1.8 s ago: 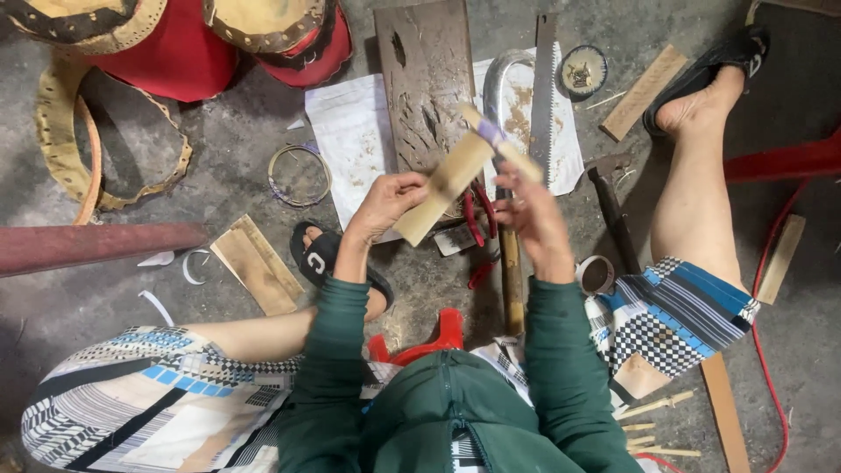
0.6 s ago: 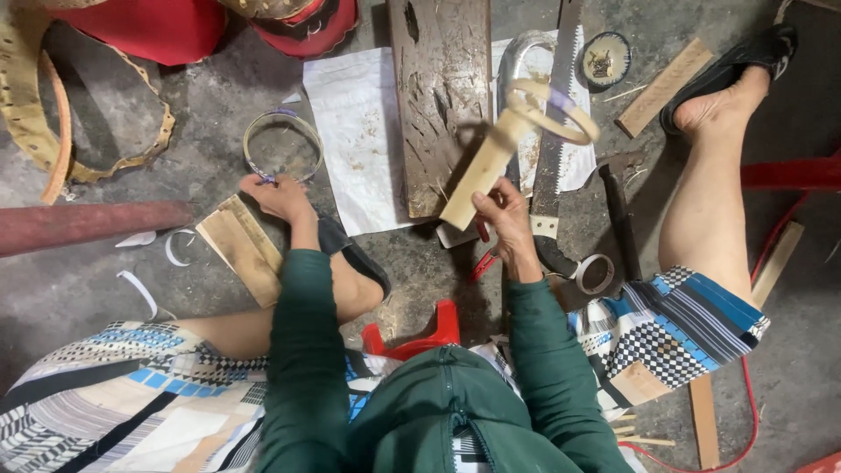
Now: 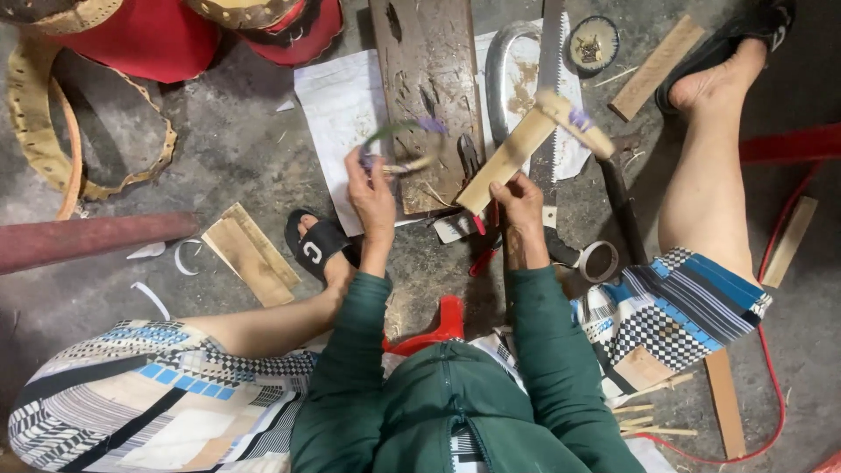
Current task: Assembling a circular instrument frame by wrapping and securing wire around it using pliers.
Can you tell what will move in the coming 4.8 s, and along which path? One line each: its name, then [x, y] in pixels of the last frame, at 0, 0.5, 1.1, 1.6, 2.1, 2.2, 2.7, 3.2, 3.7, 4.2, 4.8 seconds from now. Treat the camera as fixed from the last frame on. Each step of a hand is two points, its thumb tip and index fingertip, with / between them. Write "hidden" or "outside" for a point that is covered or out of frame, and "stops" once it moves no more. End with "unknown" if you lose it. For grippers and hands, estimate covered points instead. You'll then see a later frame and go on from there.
wooden slat with attached bamboo hoop: [520, 145] [461, 91] [438, 90] [449, 88] [435, 93] stops
green bamboo hoop wrapped with purple string: [402, 147] [434, 184] [434, 184] [387, 197] [393, 197] [400, 194] [518, 206] [526, 188] [538, 175] [516, 191] [507, 193]
left hand: [377, 161]/[366, 145] [413, 168]/[413, 162] [421, 182]/[406, 162] [372, 166]/[370, 157] [400, 149]/[391, 125] [394, 150]/[387, 127] [485, 179]/[468, 129] [480, 177]/[484, 160] [486, 185]/[492, 164] [459, 168]/[461, 143] [460, 169]/[478, 141]
right hand: [491, 182]/[498, 176] [456, 143]/[462, 137] [442, 145]/[443, 142] [452, 134]/[451, 137] [443, 147]/[459, 131] [454, 130]/[463, 119] [482, 184]/[472, 195] [639, 158]/[617, 145] [517, 177]/[511, 180] [478, 206]/[474, 206] [497, 209]/[487, 212]

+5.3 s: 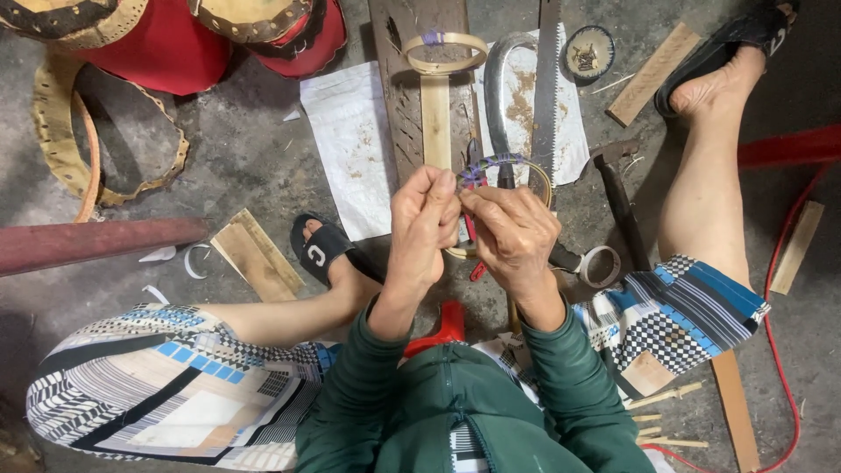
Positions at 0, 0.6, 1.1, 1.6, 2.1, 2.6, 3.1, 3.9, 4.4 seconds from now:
green bamboo hoop wrapped with purple string: [497, 205] [506, 195] [482, 169] [506, 186] [508, 183] [473, 161] [453, 153] [483, 163] [525, 196]
left hand: [445, 173]/[455, 188] [486, 206]/[496, 200] [508, 213]/[521, 201] [476, 185]/[492, 179] [493, 198]/[499, 197] [439, 172]/[447, 172] [442, 166]/[447, 161] [452, 170]/[456, 176] [507, 210]/[509, 206]
right hand: [476, 197]/[462, 202] [493, 201]/[488, 208] [526, 196]/[529, 191] [488, 210]/[489, 213] [511, 198]/[514, 198] [563, 186]/[552, 201] [573, 195]/[564, 205] [490, 225]/[484, 234] [495, 199]/[481, 191]

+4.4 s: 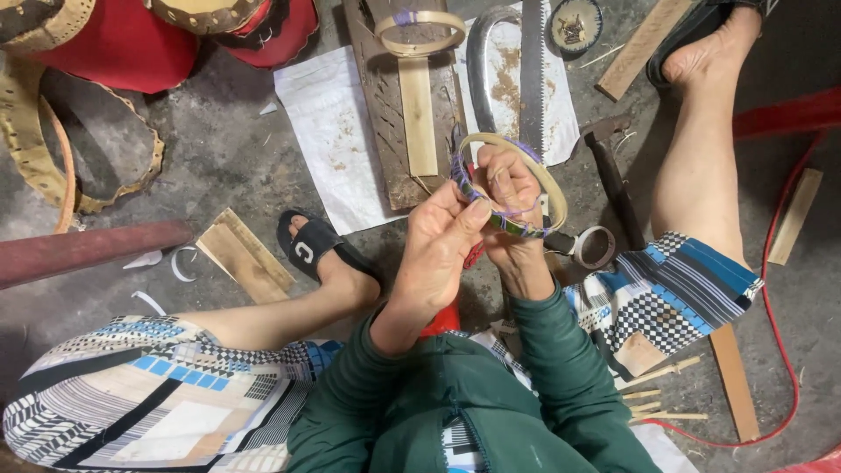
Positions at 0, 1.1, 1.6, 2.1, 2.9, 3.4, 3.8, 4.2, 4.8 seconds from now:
green bamboo hoop wrapped with purple string: [507, 184] [484, 161] [498, 187] [485, 177] [511, 181] [497, 182] [513, 197] [515, 186] [501, 235]
left hand: [487, 200]/[491, 196] [485, 194]/[482, 189] [475, 182]/[485, 178] [510, 207]/[510, 197] [492, 195]/[494, 204] [439, 170]/[438, 172] [478, 190]/[478, 192] [476, 195]/[473, 195] [504, 223]/[501, 225]
right hand: [477, 188]/[463, 180] [516, 198]/[521, 200] [514, 199]/[519, 208] [498, 202]/[502, 210] [519, 191]/[521, 200] [488, 187]/[487, 201] [499, 187]/[501, 183] [511, 201]/[519, 207] [500, 223]/[499, 203]

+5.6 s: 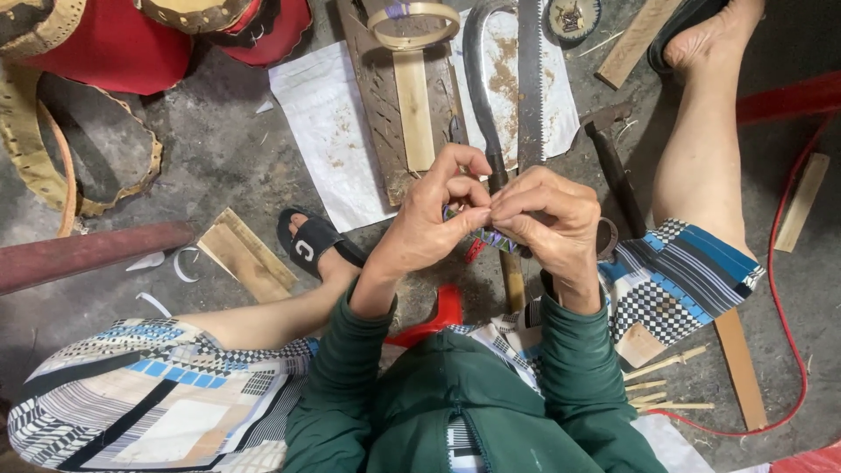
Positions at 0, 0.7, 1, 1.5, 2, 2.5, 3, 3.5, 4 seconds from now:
green bamboo hoop wrapped with purple string: [486, 223] [496, 175] [494, 173] [490, 176] [495, 177] [473, 189] [434, 168] [460, 157] [462, 147]
left hand: [497, 212]/[489, 172] [502, 197]/[506, 175] [501, 201]/[513, 186] [491, 202]/[497, 198] [491, 200]/[495, 193] [480, 192]/[479, 186] [468, 185]/[476, 184] [484, 187]/[491, 189] [481, 187]/[494, 185]
right hand: [485, 221]/[495, 218] [526, 187]/[530, 190] [515, 195]/[520, 201] [507, 199]/[512, 202] [547, 176]/[547, 173] [486, 193]/[493, 193] [479, 189]/[474, 198] [505, 182]/[519, 181] [503, 182]/[495, 185]

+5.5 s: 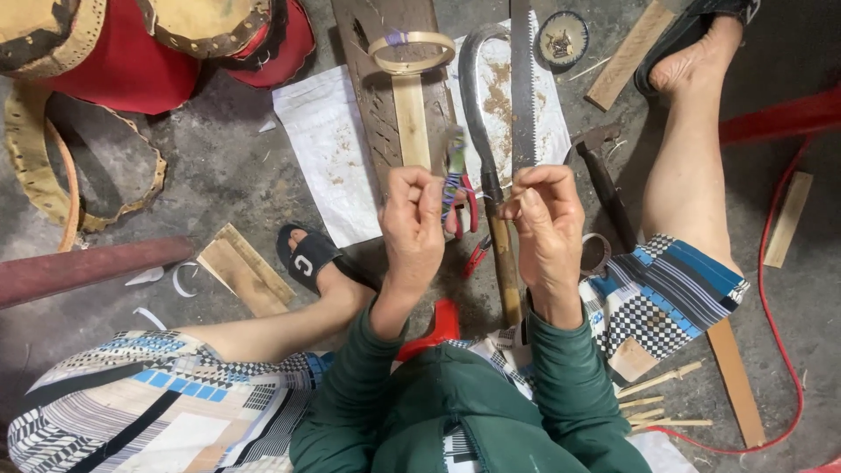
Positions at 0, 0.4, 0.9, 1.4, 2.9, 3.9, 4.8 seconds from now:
green bamboo hoop wrapped with purple string: [453, 181] [471, 188] [481, 198] [467, 187] [478, 232] [464, 191] [453, 184]
left hand: [432, 184]/[434, 191] [458, 197]/[461, 188] [456, 196]/[462, 195] [459, 192]/[461, 198] [480, 212]/[484, 207] [481, 214]/[487, 199] [480, 206]/[493, 199]
right hand: [525, 189]/[529, 180] [491, 213]/[502, 196] [498, 211]/[501, 207] [502, 206]/[501, 209] [496, 216]/[503, 214] [492, 203]/[494, 204] [499, 196]/[495, 205]

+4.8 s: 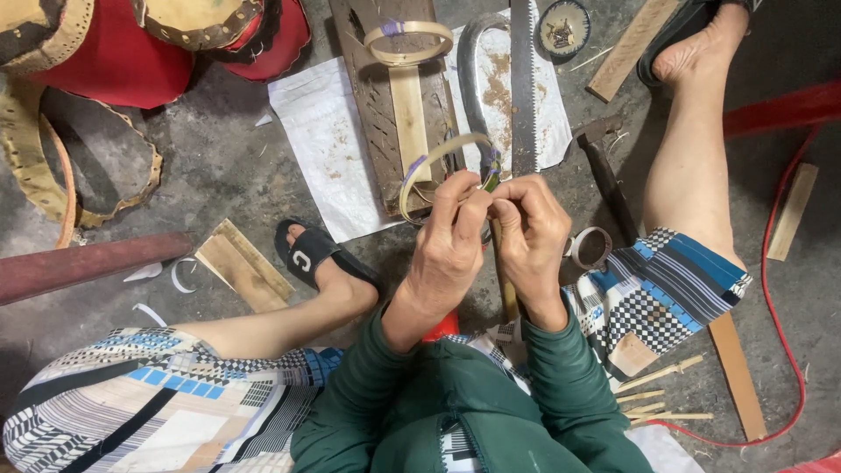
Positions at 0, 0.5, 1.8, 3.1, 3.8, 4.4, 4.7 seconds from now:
green bamboo hoop wrapped with purple string: [449, 179] [445, 177] [484, 191] [507, 197] stops
left hand: [477, 201]/[490, 193] [484, 201]/[489, 193] [492, 198]/[491, 194] [489, 213]/[493, 216] [491, 214]/[498, 218] stops
right hand: [496, 191]/[492, 199] [492, 194]/[493, 201] [500, 186]/[495, 200] [531, 199]/[526, 211] [506, 209]/[508, 211] stops

